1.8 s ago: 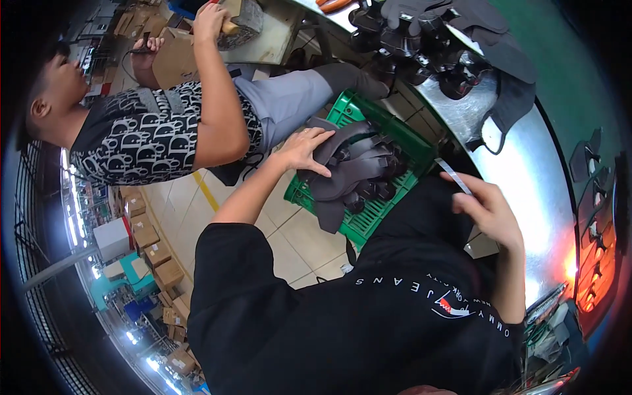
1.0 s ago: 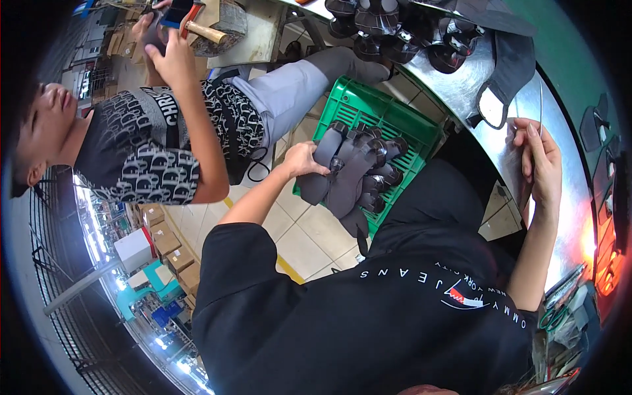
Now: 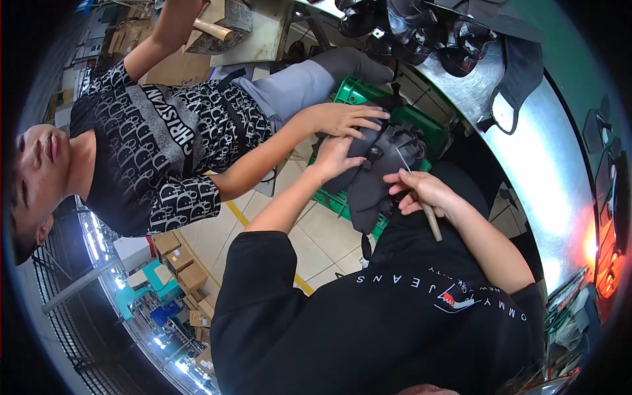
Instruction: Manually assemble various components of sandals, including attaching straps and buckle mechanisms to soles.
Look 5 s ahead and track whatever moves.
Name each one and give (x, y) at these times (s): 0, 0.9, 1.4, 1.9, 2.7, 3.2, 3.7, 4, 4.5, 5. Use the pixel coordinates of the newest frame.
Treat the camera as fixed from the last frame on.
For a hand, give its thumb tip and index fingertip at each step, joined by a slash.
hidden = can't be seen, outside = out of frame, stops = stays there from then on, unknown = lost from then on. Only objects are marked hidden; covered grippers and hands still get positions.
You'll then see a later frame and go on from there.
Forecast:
stack of dark heeled soles: (373, 166) (380, 175) (385, 181) (383, 183) (380, 200) (343, 232) (448, 292) (571, 307) (563, 270) (597, 273)
metal tool with wooden handle: (423, 200) (424, 206) (423, 205) (425, 202) (425, 202) (392, 218) (499, 246) (576, 289) (569, 262) (573, 296)
left hand: (362, 164)/(356, 139) (359, 145)/(346, 126) (363, 157)/(352, 150) (360, 162)/(343, 152) (362, 213)/(356, 187) (325, 245)/(308, 209) (393, 275)/(384, 208) (523, 277)/(538, 232) (543, 267)/(527, 253) (607, 164)/(599, 147)
right hand: (399, 169)/(388, 181) (412, 179)/(398, 181) (407, 182)/(395, 188) (409, 177)/(396, 184) (411, 176)/(395, 183) (370, 208)/(344, 194) (480, 295)/(475, 265) (572, 304)/(592, 286) (572, 268)/(575, 254) (576, 297)/(584, 284)

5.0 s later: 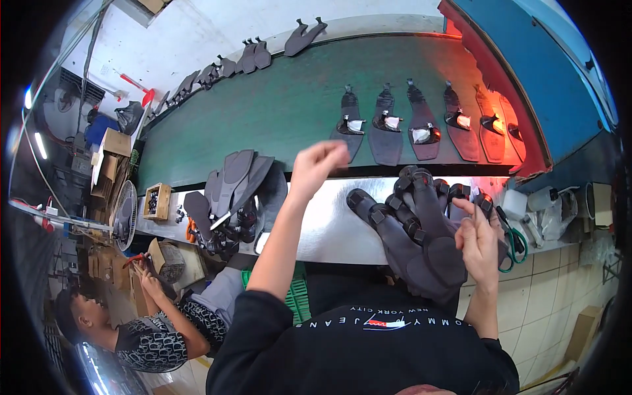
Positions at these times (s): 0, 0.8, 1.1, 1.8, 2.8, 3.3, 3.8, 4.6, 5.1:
metal tool with wooden handle: (474, 222) (417, 207) (416, 214) hidden (417, 220) stops
flat black sandal outsole: (348, 130) (338, 124) (331, 159) (452, 250) (400, 255) (399, 257) (399, 257) (397, 261) (390, 260)
glossy black heel: (351, 125) (340, 116) (328, 135) (372, 241) (373, 244) (374, 245) (373, 245) (371, 250) (364, 252)
left hand: (344, 150)/(344, 147) (339, 120)/(339, 107) (324, 145)/(317, 127) (365, 245)/(367, 230) (363, 246)/(372, 228) (365, 251)/(370, 228) (365, 252)/(371, 229) (361, 261)/(366, 241) (354, 263)/(358, 244)
right hand: (462, 224)/(458, 207) (421, 211)/(420, 200) (427, 215)/(422, 199) (516, 232)/(477, 195) (405, 267)/(407, 241) (401, 270)/(404, 243) (402, 271)/(401, 244) (397, 275)/(396, 244) (390, 275)/(387, 247)

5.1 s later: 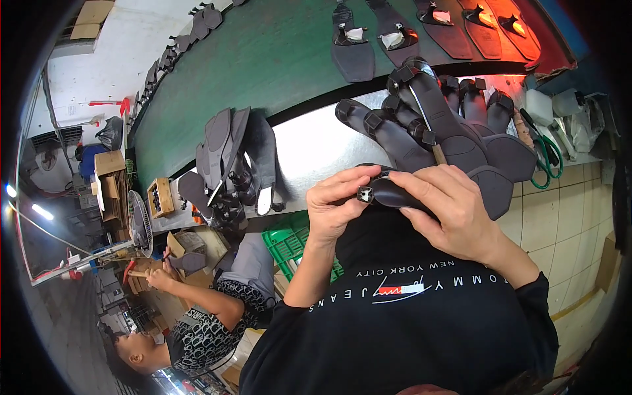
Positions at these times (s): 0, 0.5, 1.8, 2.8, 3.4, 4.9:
metal tool with wooden handle: (433, 138) (433, 138) (433, 138) (433, 138) (433, 138) (477, 157)
flat black sandal outsole: (405, 196) (408, 190) (409, 190) (398, 199) (400, 204) (374, 113)
glossy black heel: (373, 188) (380, 181) (383, 178) (377, 206) (377, 213) (342, 187)
left hand: (366, 201)/(365, 178) (371, 195)/(376, 167) (378, 189)/(382, 158) (375, 179)/(391, 180) (384, 197)/(389, 193) (330, 159)/(340, 157)
right hand: (411, 212)/(400, 177) (413, 203)/(403, 172) (411, 212)/(409, 198) (406, 207)/(418, 200) (407, 206)/(418, 199) (484, 168)/(473, 138)

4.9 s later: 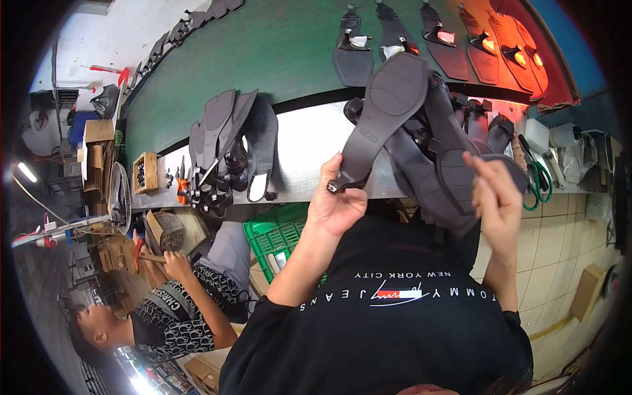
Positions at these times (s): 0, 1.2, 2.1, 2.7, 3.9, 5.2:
metal tool with wooden handle: (478, 170) (390, 199) (376, 206) (382, 192) (386, 177) (466, 129)
flat black sandal outsole: (383, 117) (431, 125) (398, 88) (331, 105) (367, 117) (217, 140)
glossy black heel: (342, 184) (361, 178) (352, 177) (363, 187) (380, 169) (216, 180)
left hand: (333, 155)/(343, 154) (319, 145)/(365, 161) (304, 129)/(349, 144) (311, 136)/(367, 156) (368, 142)/(380, 140) (350, 85)/(331, 64)
right hand: (483, 181)/(476, 152) (391, 200)/(385, 167) (386, 212)/(386, 208) (387, 198)/(400, 201) (377, 184)/(373, 166) (475, 141)/(468, 128)

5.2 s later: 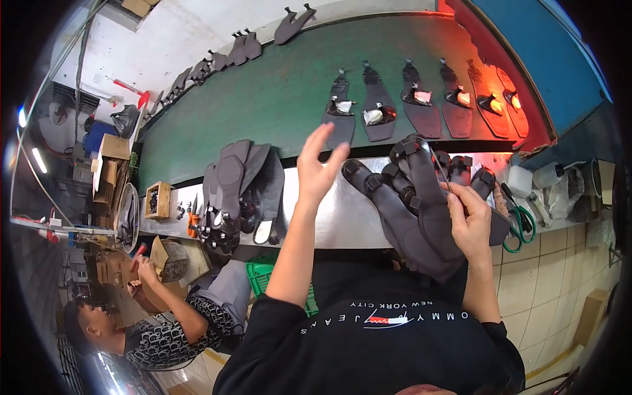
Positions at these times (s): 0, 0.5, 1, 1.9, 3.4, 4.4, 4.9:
metal tool with wooden handle: (446, 186) (440, 189) (429, 200) stops
flat black sandal outsole: (339, 117) (339, 117) (333, 120) (403, 230) (398, 240) (393, 249) (387, 248)
glossy black heel: (340, 107) (335, 114) (320, 102) (365, 231) (366, 229) (368, 237) (371, 241)
left hand: (346, 148)/(332, 127) (340, 116)/(329, 112) (319, 113)/(308, 102) (358, 236)/(361, 211) (362, 236)/(362, 215) (358, 249)/(363, 228) (359, 250)/(371, 231)
right hand: (454, 196)/(448, 185) (441, 201)/(442, 182) (439, 193)/(438, 177) (405, 260)/(404, 221) (403, 257)/(402, 226) (398, 261)/(394, 232) (395, 260)/(388, 232)

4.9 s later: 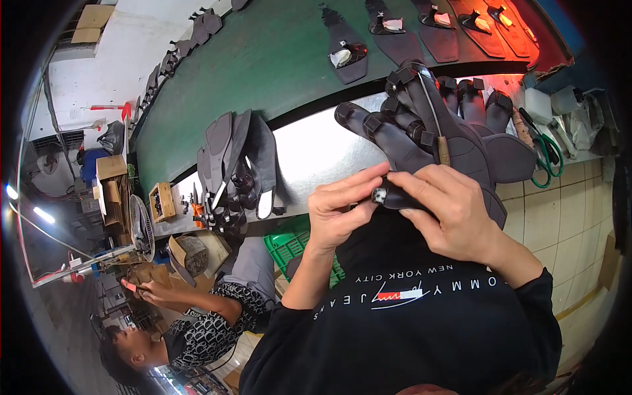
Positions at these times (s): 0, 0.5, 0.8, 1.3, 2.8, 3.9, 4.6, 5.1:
metal tool with wooden handle: (440, 133) (440, 133) (440, 133) (440, 133) (440, 133) (389, 189) (398, 183) (397, 180)
flat black sandal outsole: (403, 196) (402, 190) (402, 196) (402, 195) (398, 218) (378, 93) (407, 117) (414, 138)
glossy black heel: (382, 192) (385, 180) (382, 186) (380, 184) (372, 229) (354, 180) stops
left hand: (371, 203)/(381, 180) (370, 192)/(380, 164) (377, 198)/(379, 168) (376, 196)/(379, 166) (387, 214)/(389, 209) (336, 146)/(354, 146) (322, 148)/(354, 152) (302, 153)/(351, 166)
right hand: (414, 210)/(401, 178) (411, 200)/(402, 191) (410, 215)/(401, 204) (407, 219)/(406, 204) (410, 220)/(413, 214) (398, 192)/(380, 152) (399, 187)/(384, 160) (399, 176)/(378, 170)

